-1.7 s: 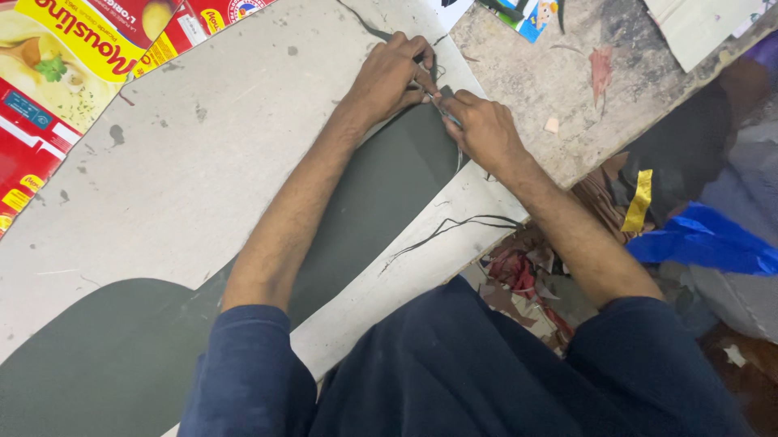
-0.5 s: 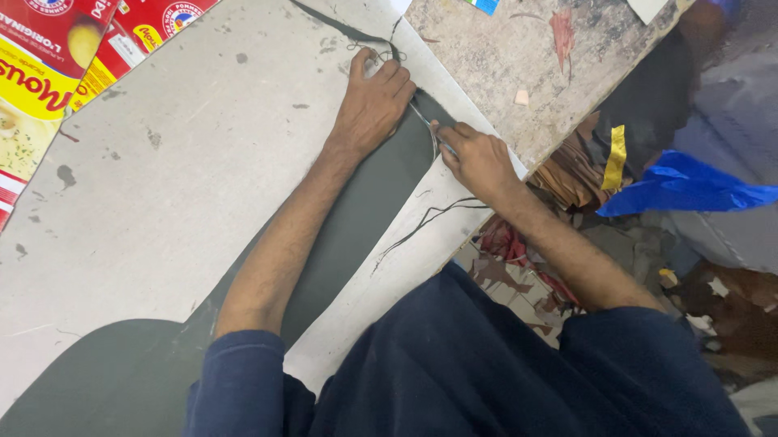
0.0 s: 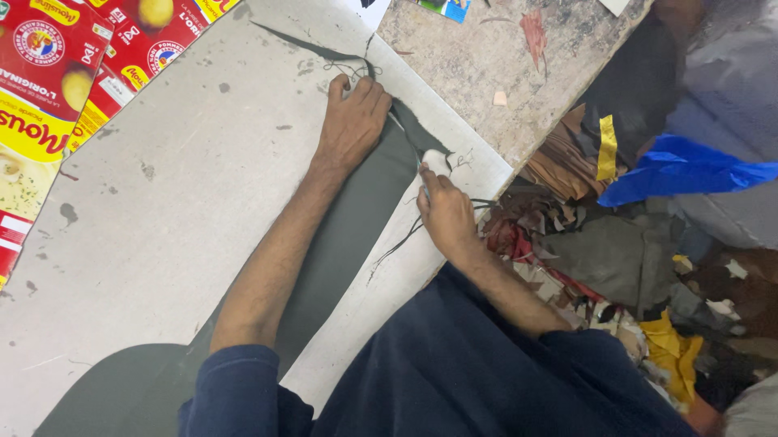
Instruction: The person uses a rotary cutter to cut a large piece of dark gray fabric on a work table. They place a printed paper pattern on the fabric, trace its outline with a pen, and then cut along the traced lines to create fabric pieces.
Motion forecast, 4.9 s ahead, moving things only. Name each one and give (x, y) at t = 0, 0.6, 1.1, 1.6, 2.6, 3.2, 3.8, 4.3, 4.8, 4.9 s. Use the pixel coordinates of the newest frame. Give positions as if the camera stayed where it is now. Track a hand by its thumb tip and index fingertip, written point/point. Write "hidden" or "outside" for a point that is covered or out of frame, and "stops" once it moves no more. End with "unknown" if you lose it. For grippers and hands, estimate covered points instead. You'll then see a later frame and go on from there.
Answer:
teal utility knife: (422, 177) (496, 179) (454, 91) stops
large dark gray fabric sheet: (134, 388) (134, 388) (134, 403) (136, 417) outside stops
thin dark fabric scrap: (346, 58) (291, 30) hidden hidden outside stops
red and yellow printed cardboard pattern: (43, 109) (43, 109) (43, 109) (43, 109) (43, 109) outside outside (53, 183) outside outside
left hand: (382, 109)/(384, 101) (240, 64)/(239, 62) (339, 238)/(281, 251) (408, 248)/(354, 217) outside outside (17, 422)/outside (4, 372)/outside outside outside
right hand: (423, 195)/(426, 169) (498, 185)/(489, 166) (418, 145)/(430, 116) (397, 130)/(405, 94) outside outside (139, 36)/(124, 8) outside outside outside

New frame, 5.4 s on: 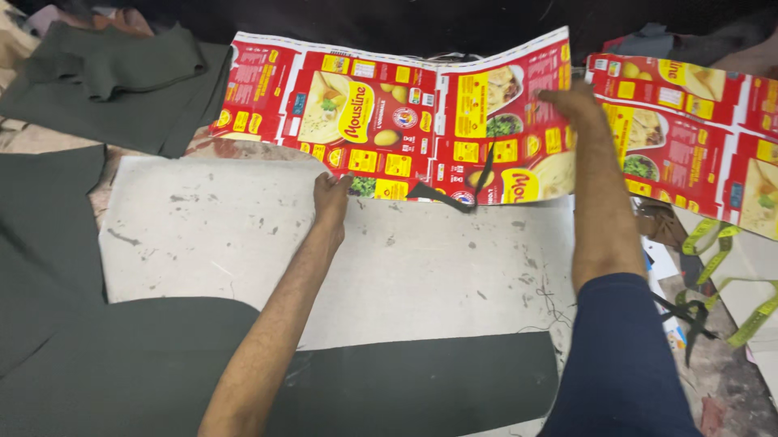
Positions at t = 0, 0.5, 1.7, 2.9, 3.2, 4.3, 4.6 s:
teal utility knife: (616, 427) (616, 427) (616, 427) (616, 427) (616, 427) (640, 380) (524, 326)
large taped cardboard pattern, printed with white back: (395, 119) (463, 315) (350, 274) (326, 286) (317, 288) (335, 309) (333, 302)
left hand: (347, 175)/(327, 173) (207, 162)/(243, 142) (258, 296)/(246, 287) (252, 325)/(225, 349) (250, 326)/(223, 348) (227, 333)/(172, 336) (232, 334)/(170, 342)
right hand: (533, 86)/(543, 81) (540, 248)/(534, 239) (553, 303)/(552, 279) (546, 306)/(541, 282) (545, 309)/(539, 284) (636, 364)/(645, 352) (517, 320)/(521, 303)

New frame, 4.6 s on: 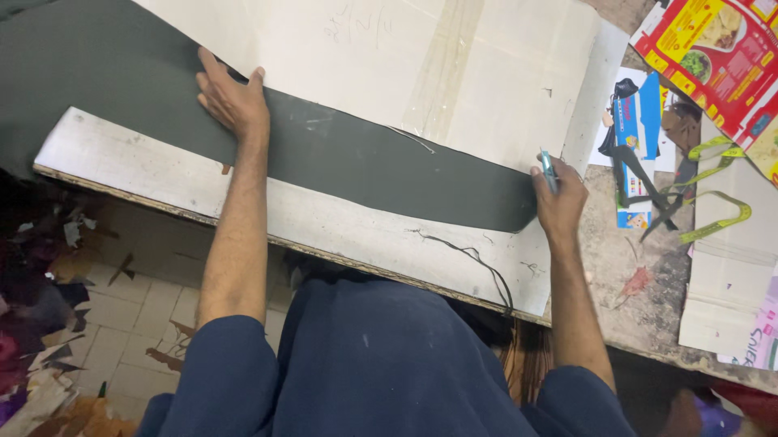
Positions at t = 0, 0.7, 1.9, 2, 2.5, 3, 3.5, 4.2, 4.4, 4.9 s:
teal utility knife: (550, 172) (449, 154) (452, 157) (464, 161) (497, 179) hidden hidden (532, 228) (521, 230) (394, 183)
large dark gray fabric sheet: (164, 85) (164, 85) (164, 85) (164, 85) (164, 85) (164, 85) (164, 85) (164, 85) (176, 77) (131, 46)
large taped cardboard pattern, printed with white back: (401, 63) (393, 58) (414, 73) (414, 73) (414, 73) (414, 73) (414, 73) (406, 20) (391, 20) (362, 26)
left hand: (262, 80)/(202, 52) (246, 90)/(246, 69) (236, 92)/(245, 74) (233, 92)/(244, 73) (234, 95)/(245, 74) (233, 95)/(246, 75) (238, 87)/(250, 67) (293, 53)/(264, 29) (298, 35)/(284, 8) (208, 102)/(222, 102)
right hand: (539, 173)/(550, 160) (406, 145)/(388, 123) (408, 152)/(389, 132) (419, 155)/(401, 136) (456, 172)/(438, 152) (498, 184)/(479, 163) (582, 220)/(570, 205) (518, 226)/(537, 233) (513, 229)/(520, 237) (386, 170)/(404, 146)

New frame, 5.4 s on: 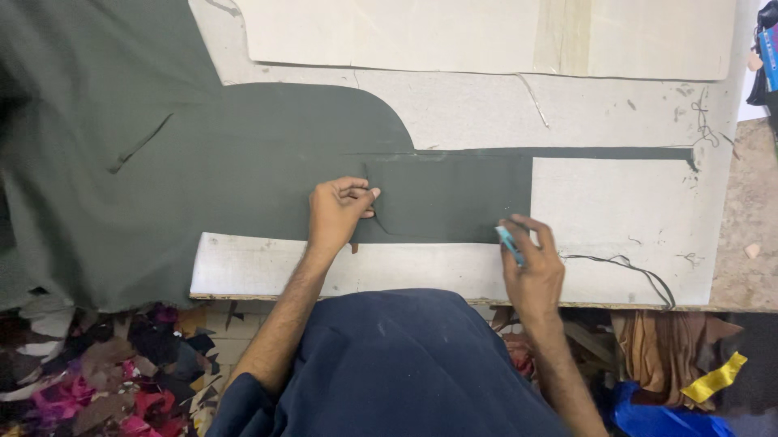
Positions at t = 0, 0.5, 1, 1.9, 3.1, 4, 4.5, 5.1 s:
teal utility knife: (511, 245) (510, 235) (510, 236) (481, 237) hidden (696, 208) (683, 199) (676, 208)
large dark gray fabric sheet: (255, 158) (249, 157) (243, 158) (241, 153) (260, 164) (237, 115) (255, 133) (252, 147)
left hand: (372, 191)/(366, 184) (348, 182)/(347, 185) (335, 182)/(333, 186) (296, 185)/(293, 187) (498, 188)/(511, 175) (344, 156)/(301, 112) (504, 183)/(470, 143) (641, 279)/(653, 238)
right hand: (495, 242)/(497, 224) (496, 231)/(501, 208) (496, 230)/(502, 206) (471, 236)/(471, 213) (513, 219)/(535, 190) (669, 201)/(679, 203) (661, 202)/(668, 205) (671, 210)/(685, 187)

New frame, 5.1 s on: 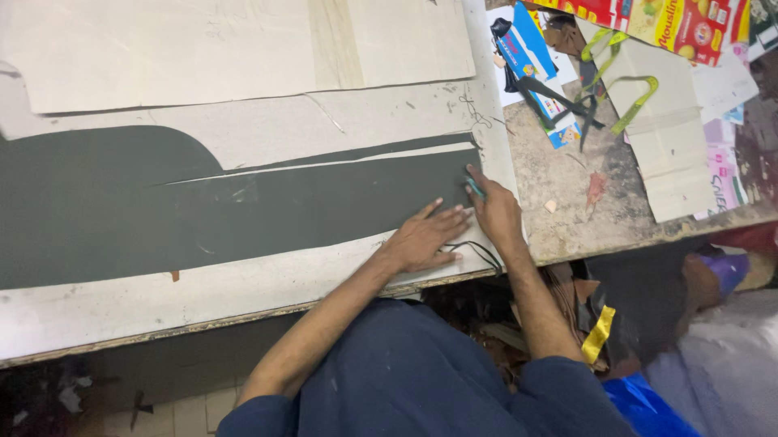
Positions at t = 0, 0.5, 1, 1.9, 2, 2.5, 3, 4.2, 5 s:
teal utility knife: (474, 187) (390, 196) (172, 255) (120, 224) (122, 228) (142, 268) (157, 270) (144, 230) (162, 212)
large dark gray fabric sheet: (85, 206) (85, 206) (18, 218) outside stops
left hand: (462, 256)/(467, 217) (157, 252)/(144, 234) (93, 216)/(96, 183) (125, 209)/(143, 195) (126, 207)/(143, 195) (121, 198)/(138, 190) (148, 242)/(149, 204) (155, 234)/(141, 202) (114, 203)/(115, 184)
right hand: (471, 189)/(476, 167) (396, 205)/(393, 192) (168, 257)/(164, 236) (120, 223)/(113, 205) (123, 228)/(115, 209) (137, 268)/(131, 248) (154, 272)/(147, 252) (155, 233)/(134, 223) (175, 211)/(157, 209)

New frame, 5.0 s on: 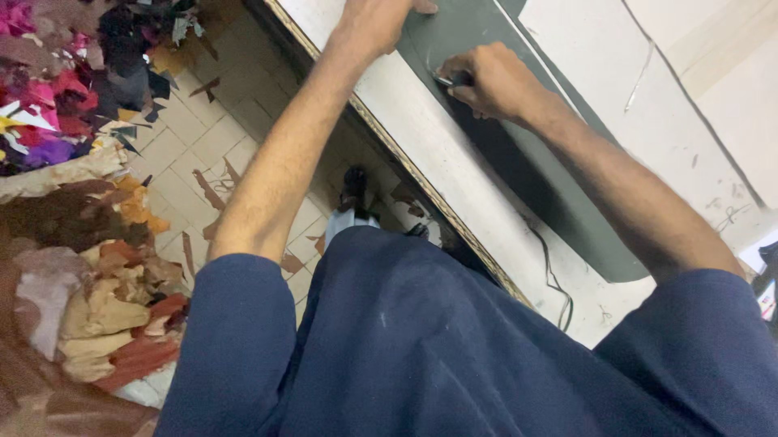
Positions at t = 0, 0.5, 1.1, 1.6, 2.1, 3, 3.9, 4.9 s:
teal utility knife: (447, 81) (449, 73) (482, 127) (548, 210) (652, 294) (677, 254) (610, 272) (610, 272)
large dark gray fabric sheet: (523, 134) (523, 134) (523, 134) (523, 134) (523, 134) outside outside outside
dark gray fabric panel with rounded corners: hidden hidden hidden hidden (563, 162) (541, 184) (523, 155) (500, 153)
right hand: (453, 92)/(443, 72) (457, 85)/(448, 63) (487, 143)/(475, 119) (549, 218)/(538, 196) (658, 306)/(649, 288) (639, 259)/(640, 245) (577, 224)/(590, 209) (549, 207)/(557, 188)

